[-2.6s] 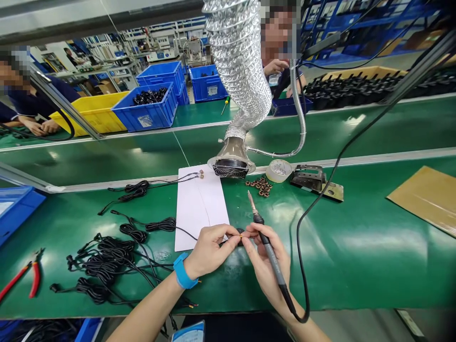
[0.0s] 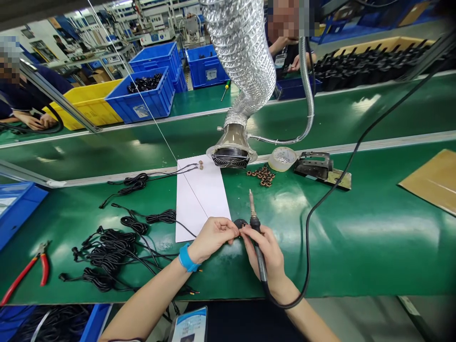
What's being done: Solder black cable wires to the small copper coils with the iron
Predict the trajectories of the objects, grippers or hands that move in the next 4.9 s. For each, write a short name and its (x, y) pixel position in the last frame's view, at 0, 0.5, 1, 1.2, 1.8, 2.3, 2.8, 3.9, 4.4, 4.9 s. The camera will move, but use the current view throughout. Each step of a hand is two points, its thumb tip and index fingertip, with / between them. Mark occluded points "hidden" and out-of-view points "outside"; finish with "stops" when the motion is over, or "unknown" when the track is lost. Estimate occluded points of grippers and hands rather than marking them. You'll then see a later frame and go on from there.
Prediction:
soldering iron: (259, 249) (298, 247) (293, 250) (293, 250) (295, 252) (295, 252) (262, 242) (271, 249) (297, 273) (292, 272)
left hand: (241, 232)/(238, 236) (240, 220)/(238, 224) (242, 220)/(239, 225) (242, 220)/(239, 226) (242, 221)/(239, 226) (243, 221)/(239, 226) (242, 223)/(239, 228) stops
right hand: (248, 236)/(244, 227) (281, 233)/(273, 228) (273, 236)/(264, 232) (271, 236)/(263, 232) (278, 238)/(269, 233) (277, 239)/(268, 233) (251, 228)/(248, 215) (259, 236)/(259, 222) (278, 256)/(271, 248) (272, 253)/(265, 246)

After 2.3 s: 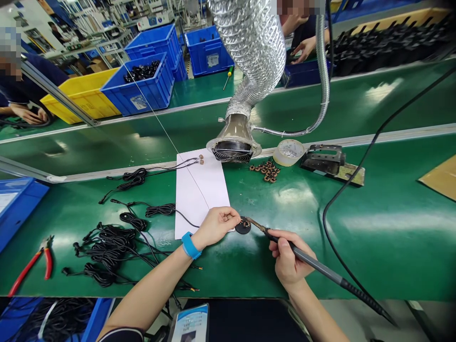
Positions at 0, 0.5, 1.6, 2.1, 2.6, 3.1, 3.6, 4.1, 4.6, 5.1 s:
soldering iron: (301, 254) (265, 243) (275, 250) (303, 277) (297, 276) (306, 273) (301, 269) (261, 245) (258, 244) (257, 249)
right hand: (281, 239)/(271, 233) (253, 227)/(250, 214) (262, 236)/(263, 222) (281, 257)/(274, 249) (275, 254)/(268, 247) (284, 254)/(277, 246) (278, 248)/(273, 238) (251, 230)/(248, 214) (250, 229)/(245, 214) (249, 232)/(246, 218)

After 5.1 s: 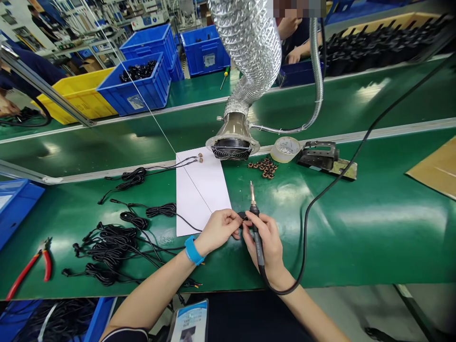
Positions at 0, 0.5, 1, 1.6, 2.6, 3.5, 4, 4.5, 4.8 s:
soldering iron: (258, 241) (295, 274) (292, 282) (295, 283) (298, 274) (261, 233) (270, 229) (271, 224) (269, 222)
bundled black cable: (163, 210) (164, 210) (164, 210) (164, 209) (164, 210) (161, 210) (159, 210) (154, 213) (153, 214)
thin silver solder wire: (173, 150) (174, 152) (175, 151) (175, 152) (175, 151) (171, 139) (168, 139) (171, 140) (167, 137)
left hand: (247, 218)/(242, 225) (242, 218)/(240, 223) (243, 221)/(241, 225) (243, 221)/(241, 225) (245, 221)/(242, 226) (249, 224)/(251, 220) (249, 224)/(246, 217) (240, 217)/(241, 218) (236, 216)/(237, 220)
right hand: (250, 226)/(247, 212) (275, 251)/(272, 241) (273, 260)/(267, 251) (275, 260)/(269, 251) (279, 252)/(273, 242) (251, 227)/(250, 206) (253, 223)/(253, 205) (251, 219)/(252, 203) (248, 218)/(249, 201)

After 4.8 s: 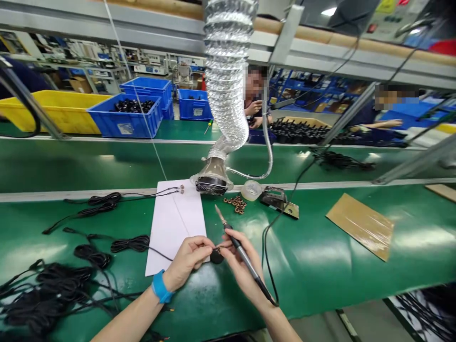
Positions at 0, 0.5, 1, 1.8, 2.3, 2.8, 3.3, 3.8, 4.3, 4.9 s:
soldering iron: (242, 253) (245, 251) (244, 252) (245, 252) (246, 254) (248, 256) (248, 247) (211, 221) (187, 204) (182, 195)
bundled black cable: (133, 244) (138, 246) (127, 247) (126, 246) (125, 247) (124, 248) (99, 256) (120, 231) (84, 208) (94, 205)
small copper coil: (219, 247) (220, 252) (222, 246) (225, 245) (225, 246) (228, 244) (226, 241) (230, 221) hidden hidden
thin silver solder wire: (162, 169) (168, 170) (163, 170) (161, 171) (160, 169) (148, 172) (156, 172) (122, 169) (74, 172) (77, 166)
left hand: (215, 247)/(215, 252) (216, 249)/(212, 256) (219, 250)/(215, 251) (216, 244)/(215, 258) (219, 252)/(212, 252) (209, 232)/(215, 242) (178, 243)/(180, 234) (120, 233)/(123, 227) (87, 199)/(87, 196) (95, 203)/(99, 198)
right hand: (225, 249)/(227, 232) (227, 250)/(228, 231) (228, 246)/(228, 232) (228, 248)/(230, 233) (227, 249)/(229, 233) (230, 248)/(232, 232) (231, 246)/(234, 225) unknown

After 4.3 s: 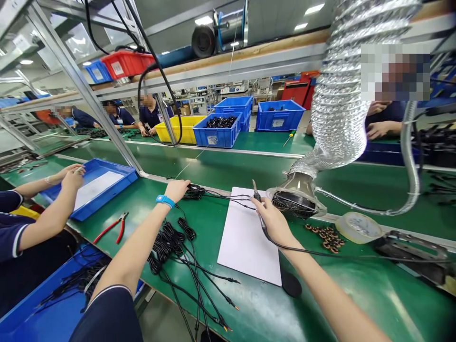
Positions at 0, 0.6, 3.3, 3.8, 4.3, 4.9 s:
soldering iron: (261, 215) (254, 204) (396, 288) (366, 278) (380, 290) (392, 296)
thin silver solder wire: (185, 168) (187, 164) hidden (273, 180) (265, 188) (256, 197)
right hand: (265, 213)/(252, 200) (256, 205)/(248, 195) (386, 265)/(377, 255) (361, 266)/(354, 255) (372, 276)/(359, 263) (380, 281)/(367, 266)

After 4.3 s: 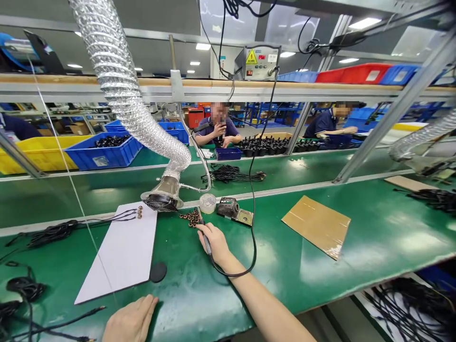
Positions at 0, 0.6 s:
thin silver solder wire: (97, 198) (92, 209)

